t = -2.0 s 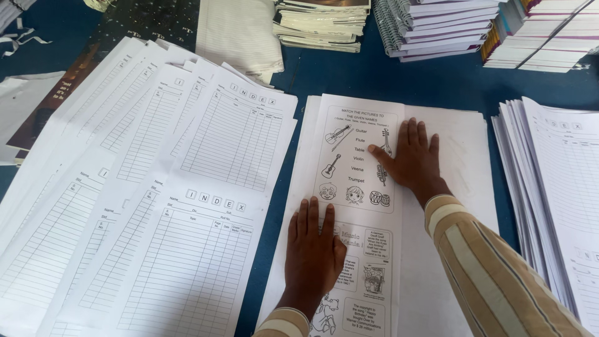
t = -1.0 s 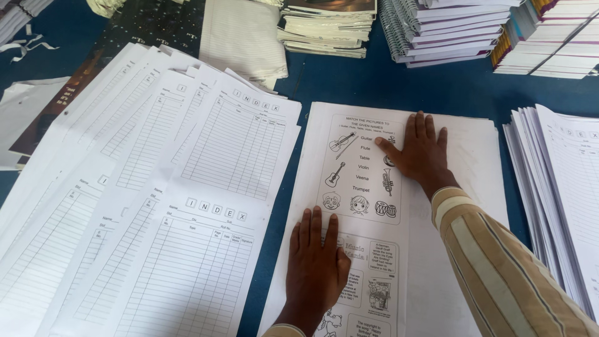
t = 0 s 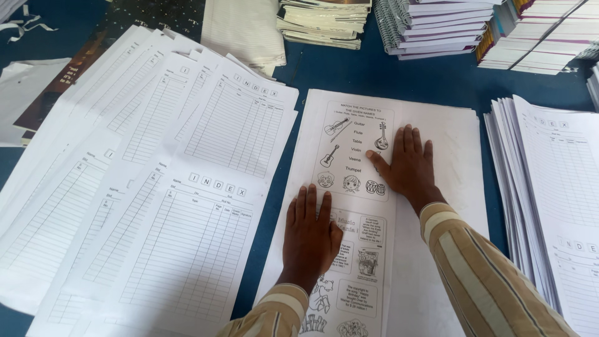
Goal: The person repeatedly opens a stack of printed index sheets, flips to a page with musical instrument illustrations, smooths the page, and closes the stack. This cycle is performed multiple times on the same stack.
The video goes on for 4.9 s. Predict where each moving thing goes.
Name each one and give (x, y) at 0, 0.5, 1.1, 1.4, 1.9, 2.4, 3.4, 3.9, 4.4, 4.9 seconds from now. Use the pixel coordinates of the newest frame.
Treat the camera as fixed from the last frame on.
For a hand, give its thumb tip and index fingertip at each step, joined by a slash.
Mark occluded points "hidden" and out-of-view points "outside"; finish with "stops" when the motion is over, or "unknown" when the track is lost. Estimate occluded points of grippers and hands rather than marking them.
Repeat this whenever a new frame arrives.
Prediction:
folded index sheet with instrument pictures: (350, 207) (348, 202) (347, 200) (347, 198) (347, 195) (347, 195) (346, 196) stops
left hand: (333, 221)/(324, 192) (333, 216)/(325, 189) (333, 213)/(324, 186) (333, 211)/(324, 184) (333, 208)/(324, 180) (333, 206)/(325, 179) (334, 205)/(326, 177) (335, 206)/(327, 179) (331, 208)/(324, 180) (331, 208)/(322, 183)
right hand: (368, 153)/(402, 127) (365, 169)/(400, 140) (362, 191)/(398, 160) (360, 203)/(396, 170) (357, 223)/(392, 189) (354, 245)/(387, 207) (349, 325)/(364, 255) outside/(364, 274) outside/(366, 266) (377, 249)/(391, 238)

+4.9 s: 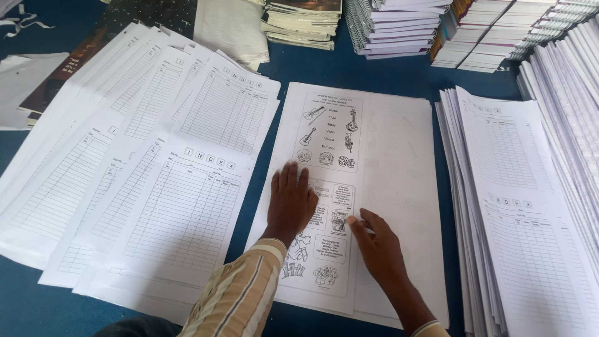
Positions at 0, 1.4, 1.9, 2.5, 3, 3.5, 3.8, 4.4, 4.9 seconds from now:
folded index sheet with instrument pictures: (323, 180) (325, 183) (315, 182) (284, 166) (222, 153) (200, 155) (199, 157) (193, 153) (193, 153)
left hand: (312, 190)/(303, 167) (338, 190)/(318, 194) (320, 182)/(316, 184) (288, 151)/(290, 147) (209, 131)/(210, 121) (171, 150)/(168, 138) (184, 164)/(170, 158) (249, 168)/(254, 165) (285, 188)/(280, 172)
right hand: (351, 219)/(364, 213) (326, 229)/(335, 209) (346, 233)/(363, 211) (348, 231)/(362, 211) (349, 230)/(365, 211) (350, 231)/(366, 211) (349, 232)/(367, 211) (351, 231)/(369, 209) (347, 230)/(364, 210)

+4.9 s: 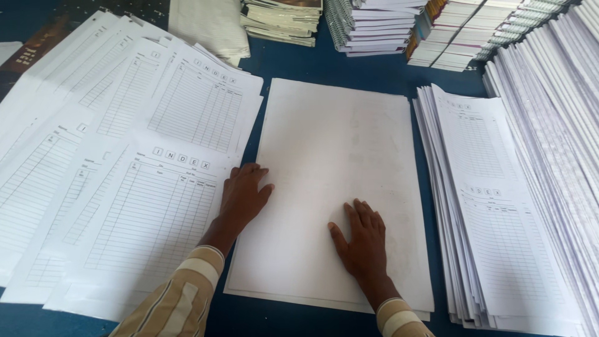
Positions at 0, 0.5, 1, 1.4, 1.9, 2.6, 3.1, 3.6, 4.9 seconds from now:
large index sheet with instrument pictures and blank back: (335, 181) (335, 181) (335, 181) (335, 181) (338, 183) (346, 183) (348, 184) (341, 185) (336, 184)
left hand: (270, 186)/(264, 170) (269, 193)/(263, 174) (270, 194)/(264, 174) (270, 193)/(264, 174) (271, 194)/(256, 168) (277, 195)/(264, 173) (281, 196)/(281, 184) (292, 199)/(292, 186) (334, 207)/(319, 202)
right hand: (333, 225)/(349, 205) (383, 207)/(388, 199) (401, 201)/(422, 194) (402, 199)/(423, 191) (415, 189)/(421, 185) (436, 183)/(444, 176) (438, 183)/(454, 173) (392, 166)/(408, 148) (330, 177)/(339, 155)

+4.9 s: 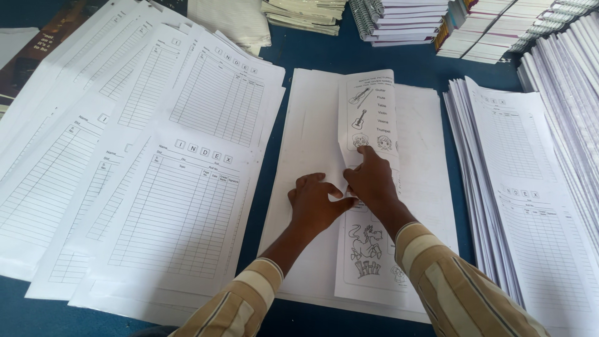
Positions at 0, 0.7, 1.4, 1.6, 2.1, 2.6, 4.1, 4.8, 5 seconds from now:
large index sheet with instrument pictures and blank back: (363, 183) (350, 176) (344, 171) (342, 171) (339, 169) (337, 170) stops
left hand: (354, 204)/(337, 198) (314, 198)/(310, 202) (308, 195)/(295, 174) (304, 194)/(294, 172) (297, 191)/(293, 166) (294, 193)/(294, 165) (320, 192)/(317, 166) (336, 195)/(318, 164) (336, 194)/(318, 165)
right hand: (350, 173)/(359, 151) (366, 186)/(389, 165) (366, 188)/(395, 167) (365, 190)/(393, 169) (365, 190)/(392, 169) (364, 190)/(392, 170) (341, 186)/(349, 167) (356, 190)/(379, 171) (355, 190)/(380, 169)

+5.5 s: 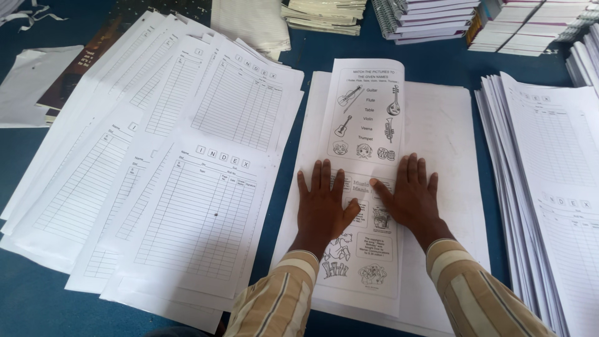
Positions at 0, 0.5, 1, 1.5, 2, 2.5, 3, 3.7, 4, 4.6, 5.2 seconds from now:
large index sheet with instrument pictures and blank back: (358, 177) (360, 180) (360, 182) (361, 185) (362, 187) (363, 190) (364, 189) (362, 187) (360, 185) (358, 181) (358, 179)
left hand: (356, 200)/(338, 171) (357, 204)/(338, 174) (357, 206)/(339, 175) (357, 209)/(339, 179) (357, 214)/(339, 183) (358, 217)/(338, 187) (359, 219)/(339, 188) (356, 214)/(338, 184) (356, 211)/(337, 181) (355, 208)/(337, 178) (354, 206)/(337, 176)
right hand: (374, 182)/(407, 157) (374, 167)/(408, 141) (375, 155)/(408, 129) (376, 142)/(409, 117) (377, 128)/(408, 104) (377, 116)/(409, 93) (375, 110)/(409, 86) (376, 126)/(410, 103) (376, 135)/(408, 112) (372, 152)/(405, 126) (370, 167)/(401, 140)

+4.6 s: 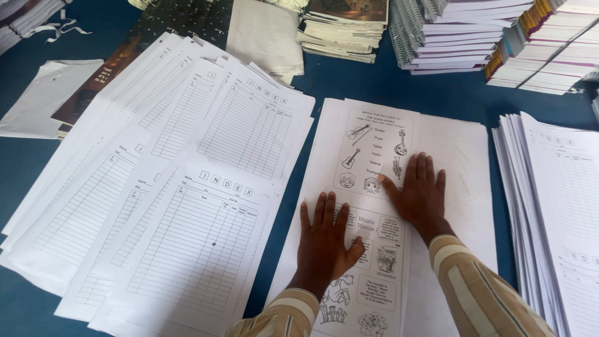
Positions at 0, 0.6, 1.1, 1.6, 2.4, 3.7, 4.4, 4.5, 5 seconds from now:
left hand: (359, 238)/(342, 205) (359, 236)/(342, 202) (358, 231)/(343, 198) (352, 223)/(341, 196) (351, 221)/(339, 193) (349, 229)/(354, 218) (386, 219)/(361, 233) (385, 218)/(362, 233) (365, 212)/(352, 227)
right hand: (381, 179)/(416, 154) (378, 195)/(411, 169) (374, 215)/(407, 186) (367, 239)/(403, 206) (359, 285)/(394, 245) (390, 236)/(413, 228) (363, 233)/(372, 223) (362, 233)/(371, 222) (395, 238)/(392, 233)

